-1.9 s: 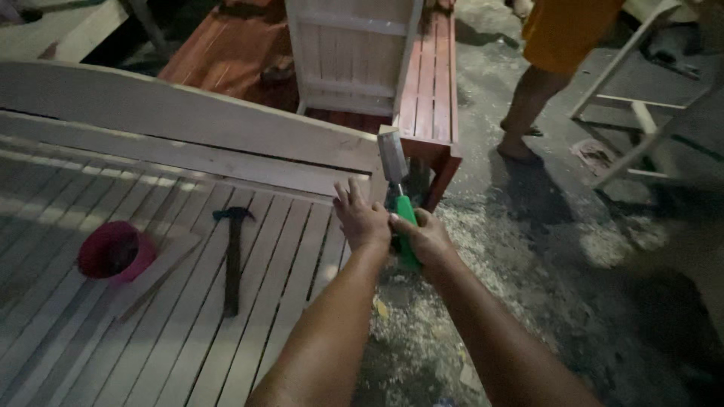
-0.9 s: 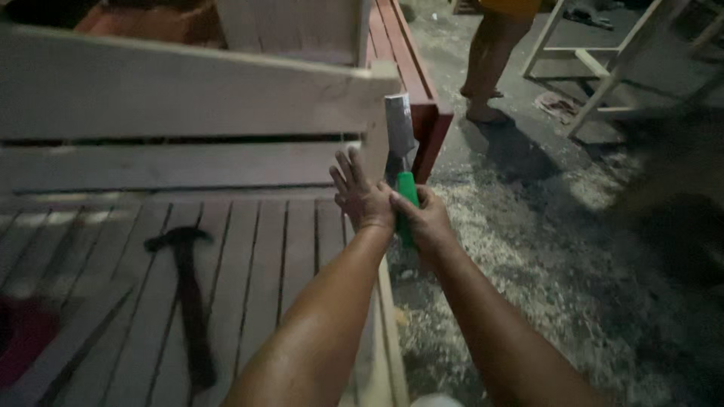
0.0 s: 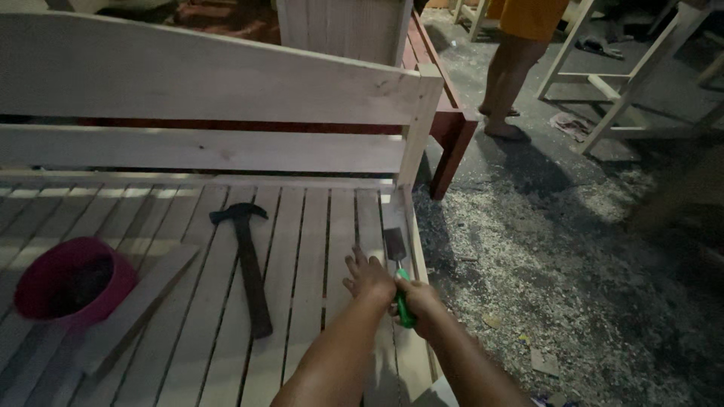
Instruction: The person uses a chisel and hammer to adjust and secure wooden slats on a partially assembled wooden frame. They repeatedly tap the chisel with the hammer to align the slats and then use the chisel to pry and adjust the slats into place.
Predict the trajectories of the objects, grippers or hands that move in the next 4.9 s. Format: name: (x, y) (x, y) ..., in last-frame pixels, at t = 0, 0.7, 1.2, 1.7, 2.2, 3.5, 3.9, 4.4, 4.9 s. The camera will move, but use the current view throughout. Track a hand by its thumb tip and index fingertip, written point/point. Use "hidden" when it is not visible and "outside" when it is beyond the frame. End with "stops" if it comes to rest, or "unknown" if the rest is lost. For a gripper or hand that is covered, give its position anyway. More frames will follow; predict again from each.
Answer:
green-handled chisel: (400, 272) (350, 269) (327, 279) (321, 267) stops
claw hammer with wooden handle: (249, 265) (249, 265) (252, 259) (267, 248) (300, 273) (359, 332) (367, 381) (382, 386) outside
left hand: (392, 290)/(371, 259) (344, 294)/(325, 256) (298, 301)/(274, 275) (308, 265)/(285, 279) (347, 297)/(325, 296) (349, 324)/(314, 307) (321, 372)/(302, 327) (326, 363)/(308, 317) (354, 372)/(329, 331)
right hand: (398, 274)/(392, 285) (349, 273)/(354, 283) (331, 284)/(335, 293) (327, 273)/(336, 265) (336, 287)/(335, 307) (391, 365)/(387, 351) (359, 381)/(373, 388) (374, 402)/(392, 405) outside

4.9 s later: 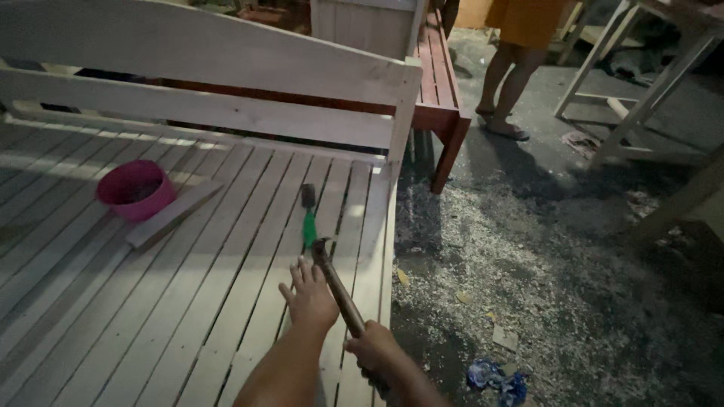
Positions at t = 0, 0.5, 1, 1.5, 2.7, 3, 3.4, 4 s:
claw hammer with wooden handle: (345, 305) (344, 375) (320, 365) (313, 377) (317, 387) (315, 368) (313, 379) (310, 370)
left hand: (326, 296)/(312, 263) (279, 378)/(269, 340) (253, 379)/(246, 345) (254, 377)/(238, 346) outside/(245, 360) outside/(245, 358) outside/(246, 359) outside/(249, 352)
right hand: (346, 343)/(358, 340) outside outside outside outside (306, 405)/(321, 406) outside outside

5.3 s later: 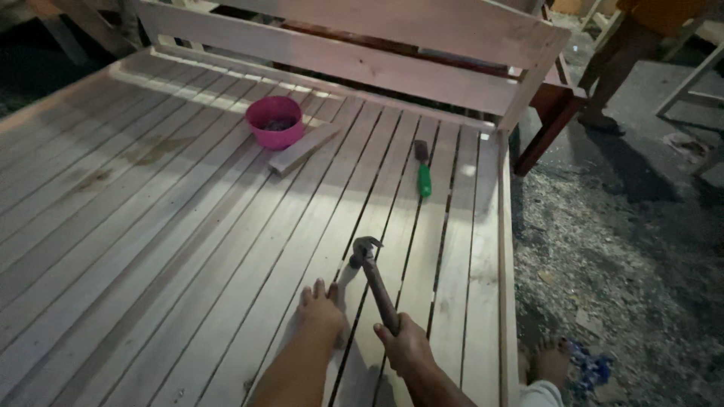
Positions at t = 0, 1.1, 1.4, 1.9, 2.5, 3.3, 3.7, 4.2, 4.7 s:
claw hammer with wooden handle: (382, 298) (359, 290) (364, 278) (363, 303) (366, 275) (345, 280) (347, 277) (335, 270) (331, 275)
left hand: (338, 342)/(331, 280) (335, 344)/(310, 279) (337, 346)/(308, 277) (335, 344)/(310, 279) stops
right hand: (377, 326)/(390, 331) (352, 316)/(368, 314) (358, 302)/(372, 309) (356, 343)/(365, 340) (369, 322)/(383, 327) (350, 321)/(367, 320) (352, 322)/(365, 324) (335, 307)/(348, 308) (334, 307)/(348, 310)

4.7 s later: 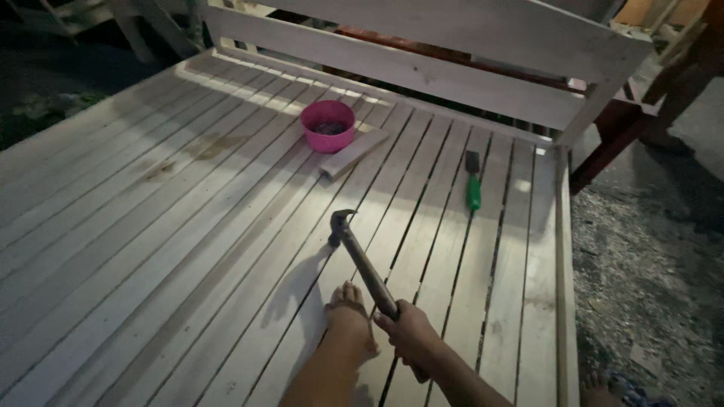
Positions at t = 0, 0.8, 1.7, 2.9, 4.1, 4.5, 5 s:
green-handled chisel: (473, 179) (473, 179) (473, 179) (464, 187) (462, 236) (467, 317) (462, 351)
claw hammer with wooden handle: (373, 283) (419, 333) (495, 314) (514, 278) (532, 255) stops
left hand: (374, 353)/(355, 285) (358, 346)/(341, 280) (417, 302)/(402, 262) (435, 224)/(424, 220) (443, 275)/(433, 268) (461, 379)/(460, 371) (450, 348)/(442, 345)
right hand: (375, 315)/(388, 320) (407, 375)/(414, 384) (456, 345)/(465, 351) (463, 322)/(467, 329) (468, 305)/(459, 311) (467, 334)/(435, 340) (451, 355)/(439, 370)

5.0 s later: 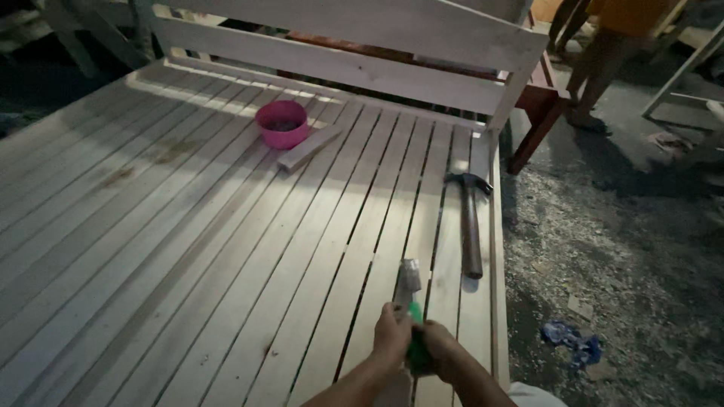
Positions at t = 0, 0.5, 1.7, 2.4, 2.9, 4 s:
green-handled chisel: (414, 305) (371, 320) (367, 309) (396, 277) (421, 259) (417, 247)
left hand: (410, 312)/(403, 312) (371, 333)/(362, 314) (372, 315)/(367, 314) (401, 298)/(389, 264) (419, 263)/(416, 255) (413, 254)/(411, 252)
right hand: (412, 319)/(403, 334) (374, 360)/(375, 367) (370, 334)/(363, 339) (403, 275)/(410, 273) (448, 252)/(455, 256) (439, 235)/(442, 239)

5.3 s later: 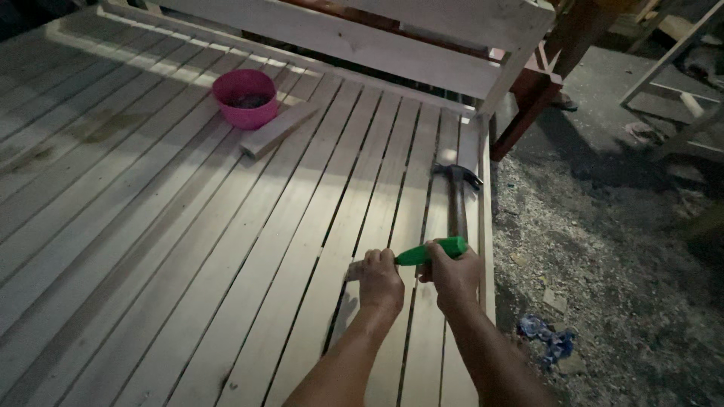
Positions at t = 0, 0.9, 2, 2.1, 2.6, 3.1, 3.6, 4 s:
green-handled chisel: (403, 259) (393, 298) (327, 346) (314, 348) (301, 384) (298, 378) (300, 379) (306, 369)
left hand: (393, 265)/(392, 263) (379, 306)/(381, 299) (332, 324)/(331, 333) (322, 331)/(319, 328) (312, 358)/(319, 347) (306, 357)/(319, 347) (308, 357)/(315, 345) (316, 351)/(316, 336)
right hand: (430, 243)/(432, 244) (409, 290)/(411, 282) outside/(326, 349) outside/(319, 360) (361, 392)/(351, 367) (359, 388)/(353, 368) (359, 388)/(355, 371) (362, 385)/(358, 376)

